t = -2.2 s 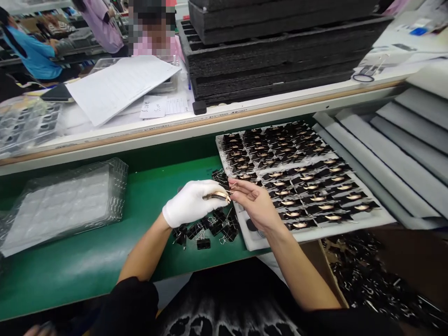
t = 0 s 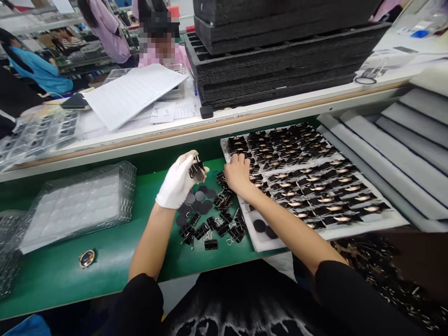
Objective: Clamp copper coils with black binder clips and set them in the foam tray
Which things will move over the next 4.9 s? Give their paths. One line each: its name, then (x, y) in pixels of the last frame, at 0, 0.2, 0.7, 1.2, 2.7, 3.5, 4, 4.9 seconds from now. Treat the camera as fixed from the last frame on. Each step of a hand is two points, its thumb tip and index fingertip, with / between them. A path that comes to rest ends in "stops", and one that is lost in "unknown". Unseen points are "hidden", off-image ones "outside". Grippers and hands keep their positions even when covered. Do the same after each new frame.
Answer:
copper coil ring: (195, 164) (189, 165) (211, 182) (217, 188) (214, 175) (217, 177) (246, 202) (268, 233)
black binder clip: (197, 172) (193, 177) hidden hidden (205, 172) (210, 175) (226, 195) (257, 232)
black binder clip: (222, 177) (218, 176) (225, 177) (236, 187) (229, 182) (227, 183) (266, 209) (283, 236)
left hand: (196, 154)/(197, 152) (202, 159)/(198, 154) (228, 182)/(219, 187) (234, 191)/(223, 192) (216, 163)/(209, 167) (220, 168)/(215, 170) (255, 206)/(252, 202) (275, 240)/(273, 237)
right hand: (225, 170)/(225, 173) (222, 170)/(223, 172) (237, 179)/(233, 168) (240, 189)/(240, 179) (238, 182)/(236, 180) (238, 183)/(235, 180) (278, 223)/(288, 209) (282, 244)/(273, 233)

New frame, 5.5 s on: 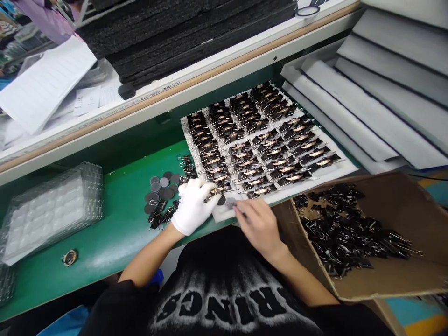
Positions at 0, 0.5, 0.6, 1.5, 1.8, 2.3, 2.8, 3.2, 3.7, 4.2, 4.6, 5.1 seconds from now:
copper coil ring: (217, 190) hidden hidden hidden hidden hidden hidden hidden hidden (209, 195) stops
copper coil ring: (70, 258) (70, 258) (70, 258) (70, 258) (70, 258) (91, 253) (135, 209) (183, 195) (195, 204) (205, 212) (207, 196) (205, 200)
black binder clip: hidden hidden hidden hidden hidden hidden hidden hidden (176, 175) (178, 164) (177, 188) (188, 195)
dark round disc: (221, 200) (216, 203) (215, 203) (206, 211) (164, 191) (154, 192) (142, 193) (189, 193) (199, 204) (209, 211) (210, 195) (210, 199)
left hand: (217, 193)/(215, 190) (223, 189)/(218, 186) (223, 190)/(218, 186) (140, 206)/(131, 199) (89, 245)/(43, 269) (100, 246)/(81, 245) (147, 212)/(120, 187) (188, 196)/(187, 164) (179, 184)/(181, 174) (178, 158)/(174, 168) (174, 185)/(169, 202) (180, 197)/(177, 211)
right hand: (234, 208)/(232, 199) (214, 217)/(218, 205) (217, 213)/(217, 206) (208, 213)/(197, 211) (158, 197)/(151, 198) (141, 190)/(136, 192) (142, 195)/(129, 196) (201, 202)/(180, 201) (194, 207)/(195, 199) (205, 212)/(205, 204) (208, 195)/(206, 188) (201, 203)/(204, 194)

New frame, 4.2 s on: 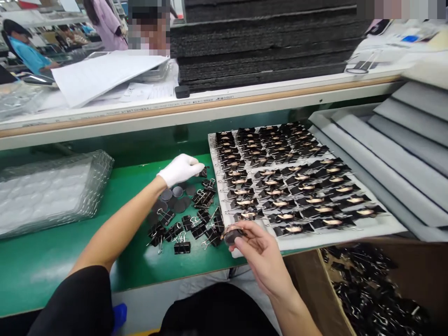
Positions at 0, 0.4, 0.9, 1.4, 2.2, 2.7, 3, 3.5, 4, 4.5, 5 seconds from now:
copper coil ring: (233, 236) (240, 216) (240, 220) (237, 235) (248, 224) (267, 217) (260, 219) (236, 232) (238, 230) (256, 225) (255, 233)
black binder clip: (202, 173) (208, 197) (220, 209) (222, 229) (235, 226) (253, 228) (257, 237) (230, 240) (232, 241) (254, 239) (269, 232)
black binder clip: hidden hidden hidden hidden hidden hidden (210, 195) (228, 213) (228, 215) (233, 222) (240, 237)
dark round disc: (234, 237) (241, 216) (241, 221) (239, 236) (250, 224) (269, 219) (264, 222) (237, 232) (239, 230) (257, 227) (258, 232)
left hand: (204, 166)/(196, 177) (207, 193)/(193, 212) (212, 208)/(201, 225) (214, 246)/(196, 234) (228, 237)/(209, 237) (218, 206)/(204, 212) (210, 190)/(201, 196) (220, 223)/(205, 215) (224, 227)/(204, 225) (225, 234)/(202, 232) (229, 250)/(208, 246)
right hand: (234, 236)/(233, 225) (245, 215)/(238, 206) (236, 223)/(238, 212) (232, 243)/(237, 227) (245, 227)/(243, 213) (262, 224)/(259, 212) (263, 216)/(255, 223) (231, 231)/(229, 227) (232, 230)/(230, 225) (247, 229)/(244, 227) (250, 241)/(244, 240)

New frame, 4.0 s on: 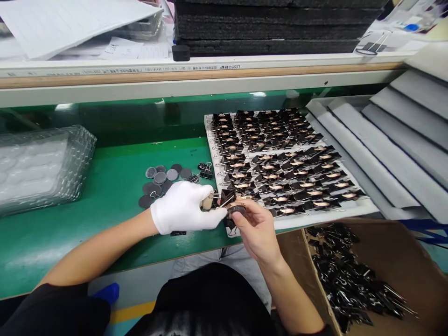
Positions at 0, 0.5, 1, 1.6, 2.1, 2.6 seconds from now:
copper coil ring: (237, 211) (256, 206) (254, 214) (255, 216) (257, 206) (259, 206)
black binder clip: (230, 222) (254, 219) (268, 212) (264, 215) hidden hidden
black binder clip: (227, 197) (232, 204) (238, 219) (239, 218) (244, 204) (248, 209)
dark round disc: (237, 211) (257, 208) (256, 213) (256, 218) (261, 207) hidden
left hand: (222, 209)/(201, 207) (223, 216)/(199, 214) (226, 230)/(205, 227) (229, 225)/(205, 221) (236, 204)/(221, 206) (245, 204)/(239, 210)
right hand: (231, 211)/(228, 207) (247, 209)/(243, 208) (248, 221)/(242, 221) (252, 228)/(253, 225) (251, 218)/(254, 211) (270, 215)/(263, 214)

